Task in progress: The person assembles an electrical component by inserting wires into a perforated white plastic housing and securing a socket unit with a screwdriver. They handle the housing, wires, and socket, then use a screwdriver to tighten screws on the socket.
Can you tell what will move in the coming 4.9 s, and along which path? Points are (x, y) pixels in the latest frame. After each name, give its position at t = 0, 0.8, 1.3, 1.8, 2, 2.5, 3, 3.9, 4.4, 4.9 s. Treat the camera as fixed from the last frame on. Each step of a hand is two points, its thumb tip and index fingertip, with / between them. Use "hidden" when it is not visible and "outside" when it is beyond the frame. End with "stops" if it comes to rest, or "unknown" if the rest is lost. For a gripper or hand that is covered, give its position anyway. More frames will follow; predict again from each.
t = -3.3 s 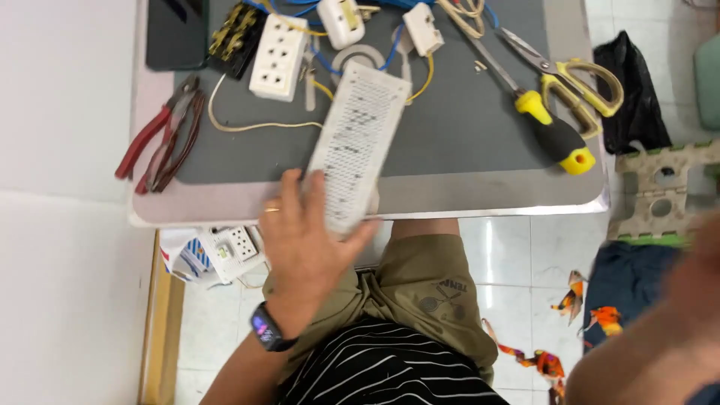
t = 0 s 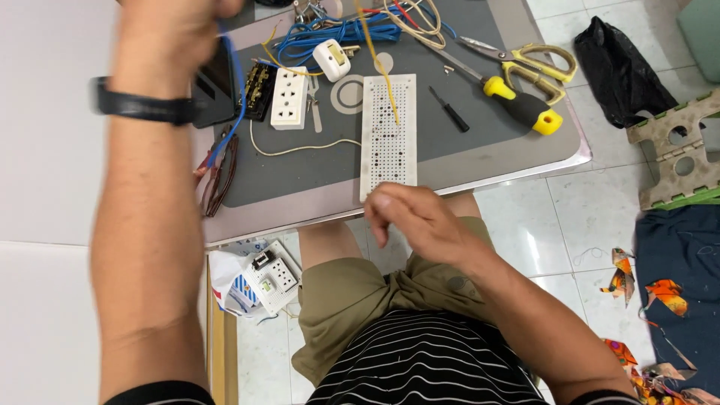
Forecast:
white perforated plastic housing: (389, 135) (389, 135) (389, 135) (386, 125) (372, 127) (408, 150) (402, 148) (398, 189) stops
small white socket with yellow and blue wires: hidden (328, 58) (355, 74) (249, 100) (256, 146) (260, 143) (260, 143) (244, 154) (251, 149) (253, 149)
left hand: outside (337, 84)/(350, 57) (363, 100)/(376, 77) (290, 65)/(283, 90) (282, 124)/(286, 133) (255, 101)/(262, 84) (343, 180)/(324, 195) (343, 139)/(343, 138) (354, 135)/(355, 133) (357, 136)/(357, 135)
right hand: (376, 194)/(370, 227) (470, 115)/(446, 136) (432, 138)/(420, 139) (349, 180)/(383, 116) (379, 192)/(388, 131) (418, 196)/(448, 152) (390, 168)/(421, 103) (393, 176)/(387, 159) stops

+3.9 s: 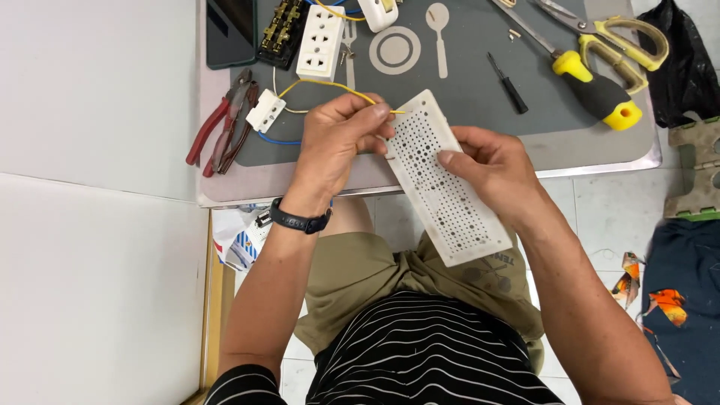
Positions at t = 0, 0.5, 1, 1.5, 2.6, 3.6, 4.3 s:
white perforated plastic housing: (443, 178) (438, 173) (439, 175) (445, 179) (449, 179) (472, 146) (481, 139)
small white socket with yellow and blue wires: (266, 111) (275, 106) (277, 107) (300, 112) (303, 118) (363, 50) (374, 65)
left hand: (383, 108)/(382, 106) (398, 105)/(397, 103) (401, 107)/(400, 105) (409, 104)/(409, 103) (419, 83)/(424, 105) (365, 76)/(351, 57) (437, 150)/(428, 176)
right hand: (437, 160)/(430, 138) (431, 158)/(425, 137) (431, 159)/(425, 136) (435, 161)/(430, 134) (439, 150)/(435, 127) (487, 111)/(469, 98) (502, 105)/(490, 90)

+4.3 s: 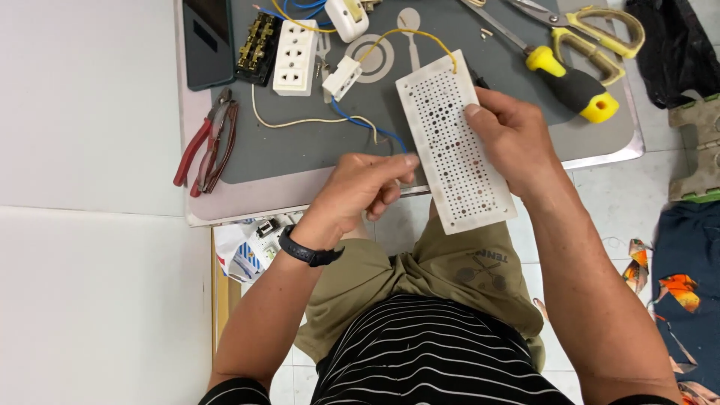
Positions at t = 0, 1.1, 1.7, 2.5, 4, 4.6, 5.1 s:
white perforated plastic housing: (454, 143) (461, 143) (472, 151) (468, 149) (468, 147) (462, 144) (468, 162)
small white socket with yellow and blue wires: (342, 78) (340, 78) (343, 76) (347, 61) (355, 49) outside (420, 7)
left hand: (411, 157)/(406, 183) (409, 93)/(409, 97) (414, 96)/(415, 96) (428, 71)/(423, 64) (359, 50)/(343, 54) outside (409, 19)/outside
right hand: (474, 107)/(462, 92) (471, 109)/(466, 92) (472, 111)/(461, 95) (475, 112)/(457, 99) (477, 108)/(461, 98) (473, 111)/(487, 79) (482, 28)/outside

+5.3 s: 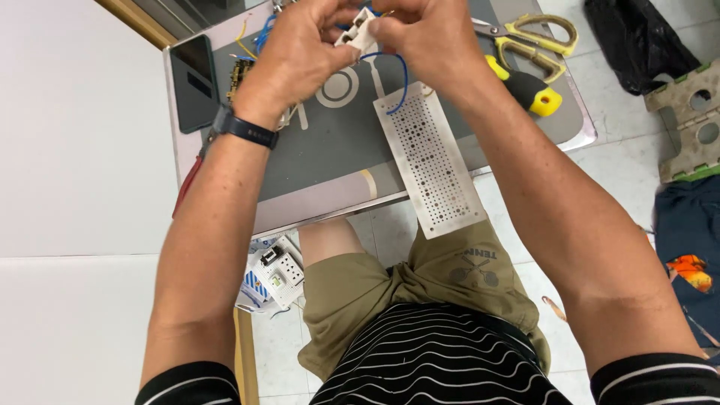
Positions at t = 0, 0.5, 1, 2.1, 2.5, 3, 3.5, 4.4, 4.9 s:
white perforated plastic housing: (429, 160) (429, 160) (429, 160) (429, 160) (417, 155) (413, 160) (414, 173) (409, 162) (398, 154)
small white socket with yellow and blue wires: (358, 34) (370, 26) (361, 50) (373, 51) (360, 47) (359, 88) (322, 110) (368, 111) (321, 114)
left hand: (358, 50)/outside (290, 60)/(288, 85) (339, 51)/(356, 58) (379, 70)/(389, 55) (373, 62)/(353, 74) (390, 98)/(366, 96) (355, 112)/(341, 86) (358, 98)/(359, 73) (344, 120)/(346, 103)
right hand: (373, 25)/(364, 14) (403, 19)/(394, 28) (394, 34)/(387, 33) (411, 39)/(400, 43) (402, 180)/(432, 128) (387, 173)/(406, 107) (406, 137)/(428, 89) (413, 103)/(417, 73) (402, 94)/(408, 71)

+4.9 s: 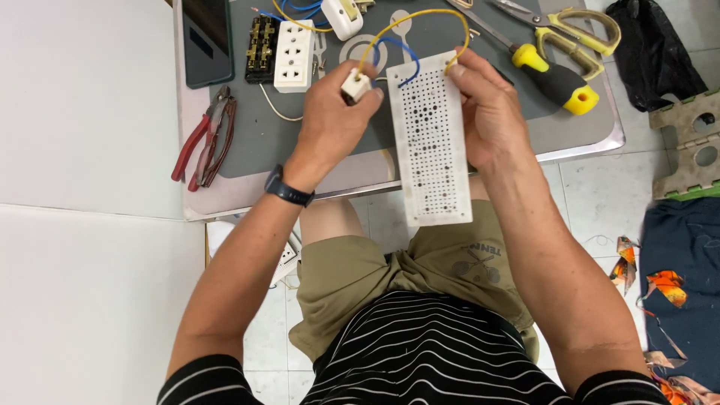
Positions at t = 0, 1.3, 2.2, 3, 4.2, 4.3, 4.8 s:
white perforated plastic housing: (431, 138) (377, 116) (270, 94) (237, 100) (338, 85) (332, 84) (351, 93)
small white socket with yellow and blue wires: (357, 85) (370, 73) (274, 20) (220, 29) (294, 54) (286, 53) (318, 79)
left hand: (381, 95)/(385, 78) (407, 106)/(393, 88) (325, 47)/(298, 27) (280, 48)/(278, 55) (333, 62)/(348, 47) (319, 57)/(346, 48) (363, 92)/(340, 89)
right hand: (446, 75)/(452, 52) (423, 73)/(414, 74) (324, 180)/(346, 185) (415, 53)/(424, 67) (373, 62)/(366, 32) (366, 53)/(362, 36) (384, 46)/(354, 45)

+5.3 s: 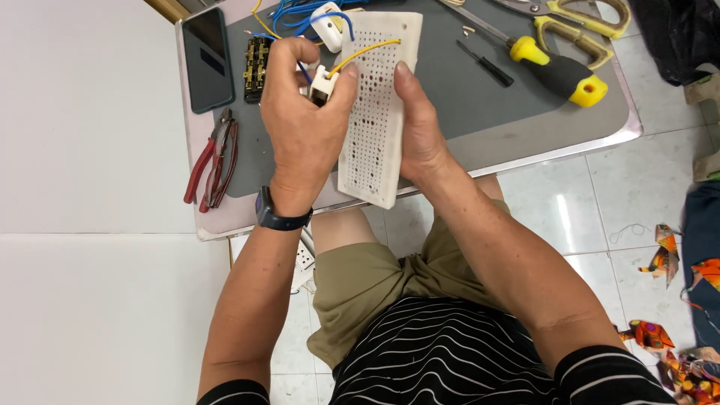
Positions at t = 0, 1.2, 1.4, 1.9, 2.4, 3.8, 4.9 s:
white perforated plastic housing: (377, 109) (378, 105) (371, 107) (377, 104) (385, 99) (374, 114) (339, 112)
small white socket with yellow and blue wires: (323, 85) (376, 129) (358, 130) (358, 118) (361, 100) (351, 70) (338, 51)
left hand: (347, 68)/(317, 76) (343, 41)/(342, 52) (332, 38)/(322, 73) (330, 51)/(315, 87) (335, 56)/(344, 62) (358, 85)/(352, 51) (359, 114)/(307, 23)
right hand: (398, 68)/(352, 58) (422, 48)/(357, 35) (403, 51)/(343, 44) (421, 46)/(350, 36) (429, 43)/(361, 32) (412, 50)/(346, 49) (425, 101)/(423, 115)

